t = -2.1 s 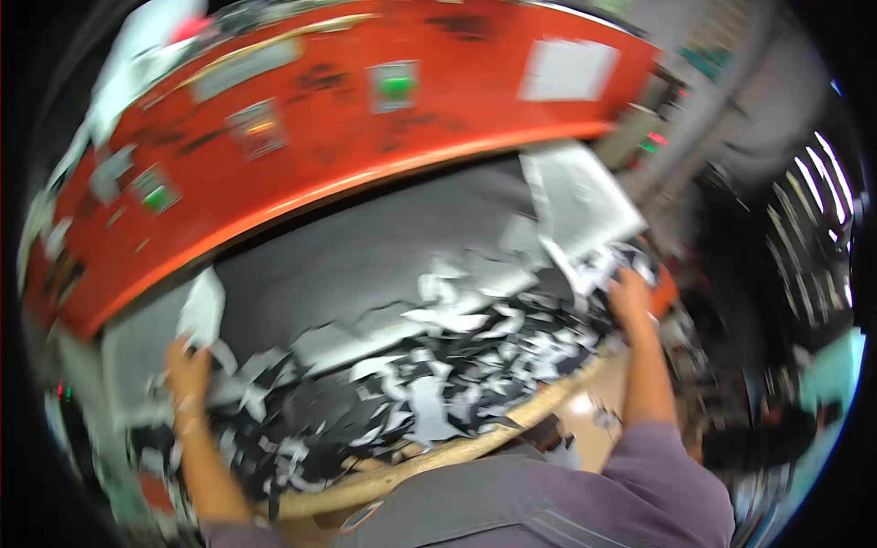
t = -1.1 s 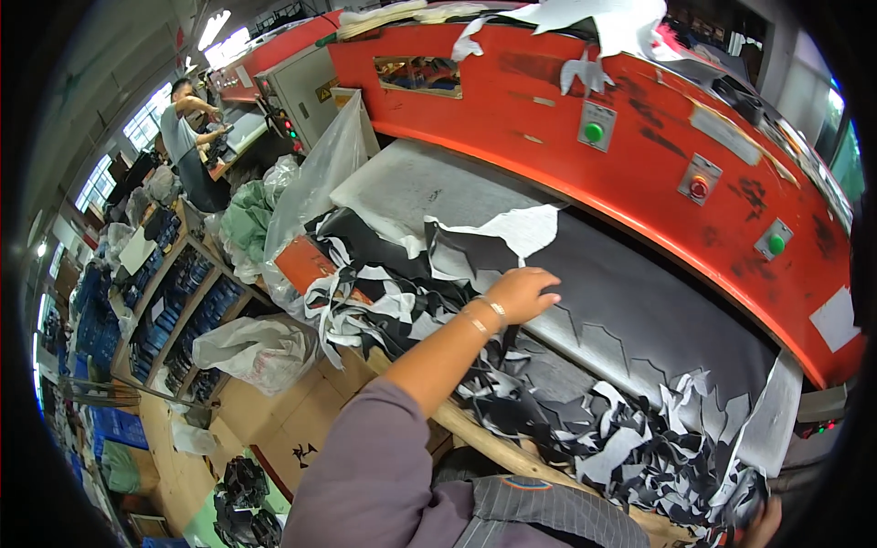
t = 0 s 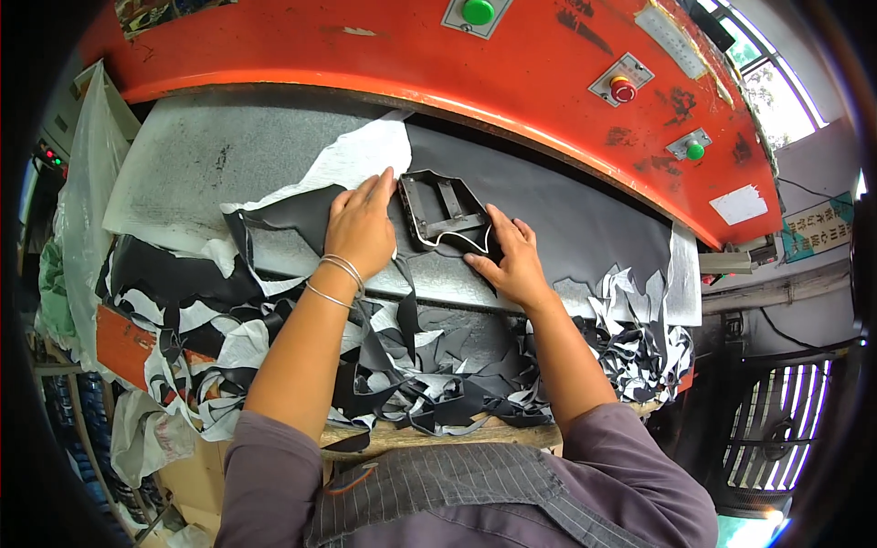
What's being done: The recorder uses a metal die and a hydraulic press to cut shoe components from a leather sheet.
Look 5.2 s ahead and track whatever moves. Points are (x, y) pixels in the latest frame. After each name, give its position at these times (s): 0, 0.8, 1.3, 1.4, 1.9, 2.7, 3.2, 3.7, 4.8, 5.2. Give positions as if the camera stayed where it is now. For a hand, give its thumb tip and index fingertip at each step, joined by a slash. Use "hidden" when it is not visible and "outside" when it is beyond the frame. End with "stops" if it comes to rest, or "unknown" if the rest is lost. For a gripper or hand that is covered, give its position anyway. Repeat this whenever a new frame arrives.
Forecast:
metal cutting die: (445, 212) (449, 225) hidden hidden hidden (520, 197) (519, 232) (519, 223) hidden hidden
grey cutting board: (411, 219) (418, 241) (434, 231) stops
cut leather piece: hidden hidden hidden hidden hidden (492, 208) (424, 338) (432, 353) stops
left hand: (379, 217)/(388, 173) (381, 228)/(378, 179) (555, 291)/(523, 307) (510, 402)/(481, 410) (460, 473)/(460, 465) (432, 303)/(418, 241) (410, 322)/(399, 296) (489, 282)/(490, 260) (533, 321)/(505, 336) (471, 473)/(475, 454)
right hand: (469, 260)/(491, 207) (538, 276)/(576, 224) (750, 277)/(765, 278) (676, 345)/(708, 327) (489, 465)/(492, 449) (508, 243)/(497, 209) (522, 276)/(521, 240) (534, 273)/(551, 220) (721, 283)/(736, 275) (490, 462)/(492, 445)

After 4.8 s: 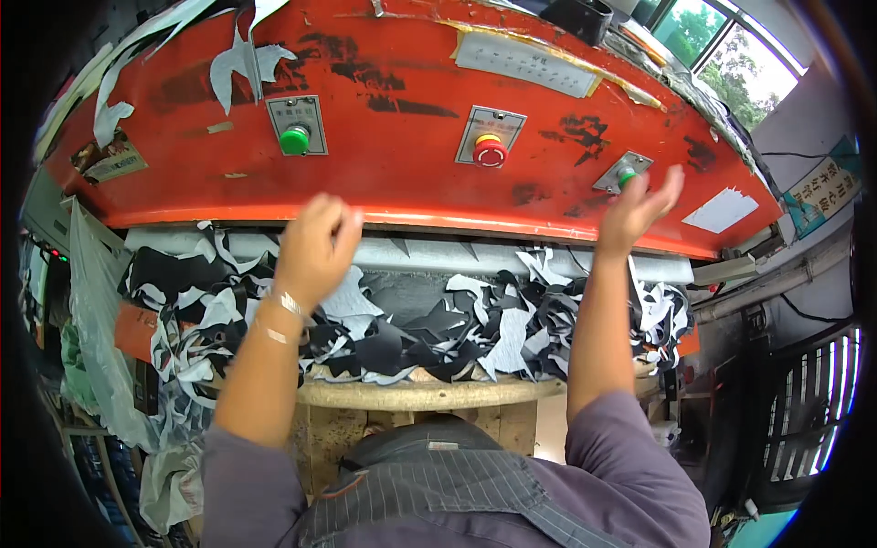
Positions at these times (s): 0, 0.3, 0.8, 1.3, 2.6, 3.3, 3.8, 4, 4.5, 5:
metal cutting die: hidden hidden (422, 198) (447, 168) (496, 198) (515, 212) (515, 212) (515, 212) (515, 212) (523, 183)
cut leather piece: hidden hidden hidden (431, 210) (390, 293) (390, 293) (396, 294) (391, 289) (298, 344) (306, 321)
left hand: (358, 219)/(341, 233) (394, 422)/(391, 396) (407, 381)/(388, 373) (407, 260)/(404, 206) (489, 269)/(474, 241) (325, 102)/(315, 120) (389, 311)/(370, 291) (392, 294)/(358, 277) (293, 347)/(264, 327) (473, 233)/(450, 187)
right hand: (629, 180)/(655, 170) (421, 417)/(414, 392) (425, 332)/(430, 307) (450, 212)/(447, 189) (517, 242)/(523, 200) (609, 158)/(629, 150) (491, 418)/(498, 390) (491, 410)/(495, 390) (508, 392)/(504, 365) (503, 228)/(501, 198)

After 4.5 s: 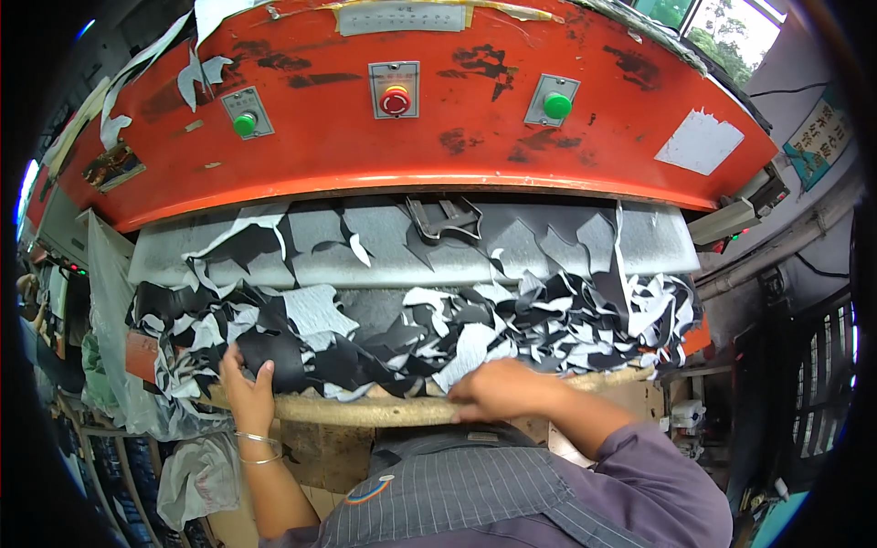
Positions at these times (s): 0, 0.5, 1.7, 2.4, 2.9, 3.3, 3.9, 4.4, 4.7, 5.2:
metal cutting die: (444, 219) (464, 192) (502, 189) (497, 186) (502, 188) (507, 190) (514, 192) (529, 213) (561, 193) (554, 206)
grey cutting board: (411, 247) (411, 247) (411, 247) (440, 265) (445, 255) stops
cut leather piece: hidden hidden hidden hidden hidden hidden hidden hidden (514, 271) (487, 270)
left hand: (261, 361)/(237, 344) (428, 248)/(408, 204) (469, 224)/(455, 188) (467, 219)/(455, 183) (250, 139)/(254, 154) (469, 424)/(468, 402) (486, 394)/(479, 382) (510, 240)/(506, 198) (514, 293)/(512, 287) (536, 272)/(533, 248)
right hand: (463, 410)/(461, 382) (459, 241)/(458, 209) (510, 238)/(514, 204) (508, 234)/(512, 195) (562, 138)/(586, 138) (494, 421)/(492, 392) (499, 244)/(519, 213) (532, 248)/(519, 226) (562, 223)/(556, 203) (566, 243)/(575, 207)

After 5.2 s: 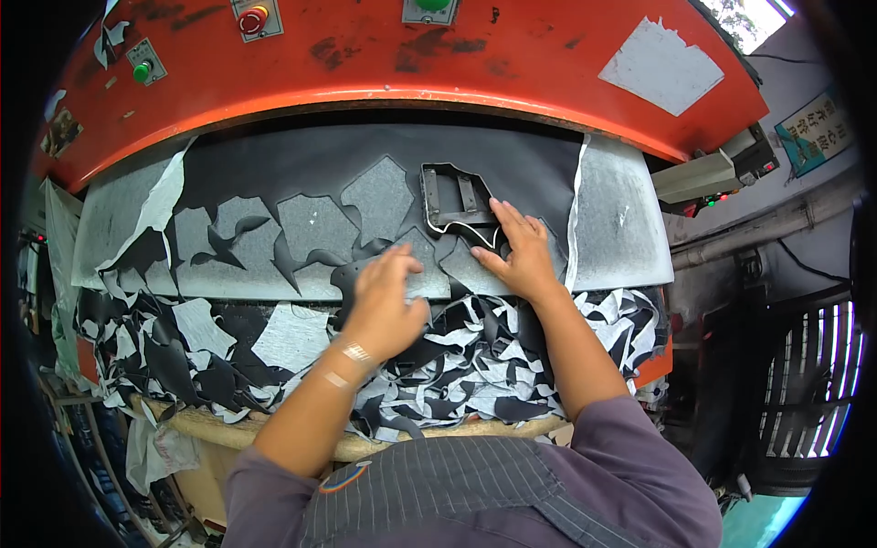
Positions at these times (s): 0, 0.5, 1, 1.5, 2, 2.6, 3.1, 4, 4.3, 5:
metal cutting die: (459, 204) (458, 196) (460, 237) (460, 237) (460, 237) (455, 191) (474, 278) (514, 184) (515, 185) (512, 193)
cut leather piece: (349, 281) (349, 281) (349, 281) (349, 281) (349, 281) (372, 277) (416, 277) (449, 201) (442, 212) (208, 321)
cut leather piece: hidden hidden hidden hidden hidden hidden (464, 211) (460, 202) (452, 207) (213, 318)
left hand: (416, 302)/(415, 269) (439, 285)/(435, 254) (91, 206)/(104, 198) (340, 453)/(336, 443) (378, 454)/(362, 445) (372, 309)/(351, 282) (421, 283)/(421, 268) (438, 199)/(414, 192) (420, 206)/(408, 198) (193, 328)/(187, 335)
right hand: (476, 253)/(496, 203) (475, 250)/(493, 196) (439, 193)/(493, 146) (411, 471)/(418, 439) (428, 454)/(428, 433) (469, 227)/(464, 181) (490, 339)/(479, 288) (543, 214)/(549, 172) (545, 214)/(550, 171) (541, 222)/(546, 180)

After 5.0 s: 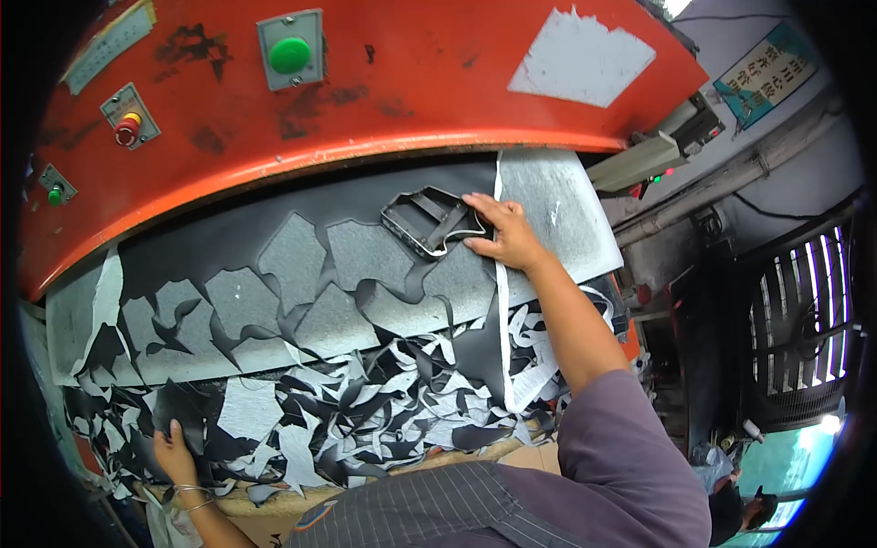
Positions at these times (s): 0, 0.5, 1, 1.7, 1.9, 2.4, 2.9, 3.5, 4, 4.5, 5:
metal cutting die: (433, 221) (422, 250) (422, 250) (422, 250) (422, 250) (456, 239) (495, 370) (465, 455) (373, 456) (336, 442) (348, 442)
cut leather piece: (249, 408) (249, 408) (249, 408) (249, 408) (249, 408) (217, 421) (218, 435) (218, 435) (204, 438) (190, 441) (177, 443)
cut leather piece: (181, 411) (187, 433) (187, 433) (187, 433) (187, 433) (187, 433) (187, 433) hidden hidden hidden hidden
cut leather piece: hidden hidden hidden hidden hidden hidden (468, 402) (451, 502) (212, 450) (231, 478) (188, 483)
left hand: (171, 419)/(168, 425) (114, 381)/(111, 372) (86, 414)/(99, 414) (337, 508)/(325, 499) (267, 453)/(240, 434) (267, 470)/(255, 465) (464, 397)/(461, 385) (423, 494)/(431, 502) (204, 443)/(158, 422) (221, 477)/(205, 458) (180, 484)/(167, 476)
right hand: (468, 246)/(466, 200) (419, 266)/(439, 206) (320, 429)/(349, 410) (414, 496)/(404, 479) (421, 405)/(407, 361) (452, 270)/(472, 215) (500, 381)/(486, 334) (477, 496)/(419, 466) (369, 509)/(353, 473) (319, 490)/(309, 457) (323, 490)/(317, 457)

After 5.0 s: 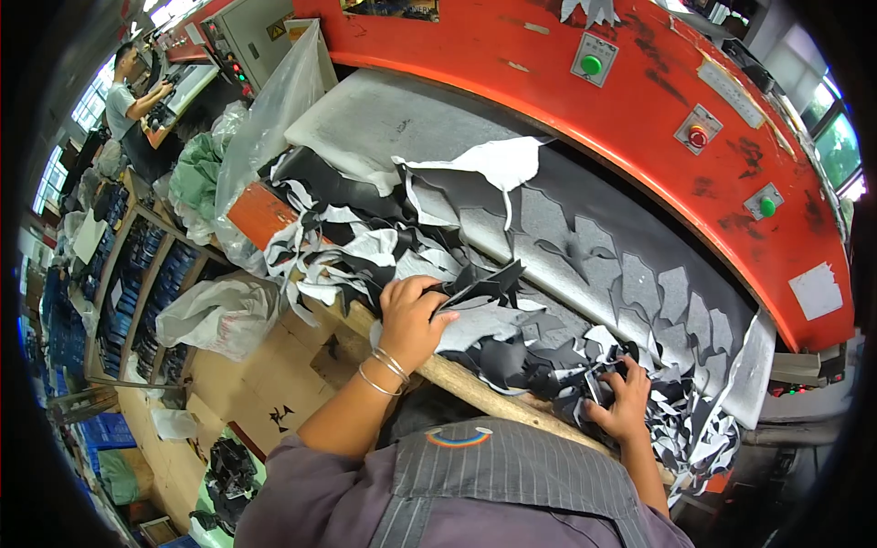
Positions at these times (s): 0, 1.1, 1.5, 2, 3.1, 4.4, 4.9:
metal cutting die: (600, 389) hidden hidden (560, 347) (575, 373) (536, 215) (530, 213)
black leather sheet: (623, 226) (623, 226) (607, 212) (623, 239) (609, 252) stops
grey cutting board: (562, 240) (562, 240) (562, 240) (562, 240) (562, 240) (562, 240) (524, 238)
left hand: (455, 319)/(443, 301) (320, 422)/(322, 418) (503, 302)/(495, 262) (413, 261)/(412, 248) (521, 347)/(526, 323) (487, 214)/(493, 180) (488, 216)/(495, 179)
right hand: (587, 407)/(605, 382) (542, 302)/(571, 269) (703, 326)/(711, 330) (709, 360)/(712, 362) (614, 355)/(615, 349) (530, 247)/(564, 221) (532, 243)/(566, 218)

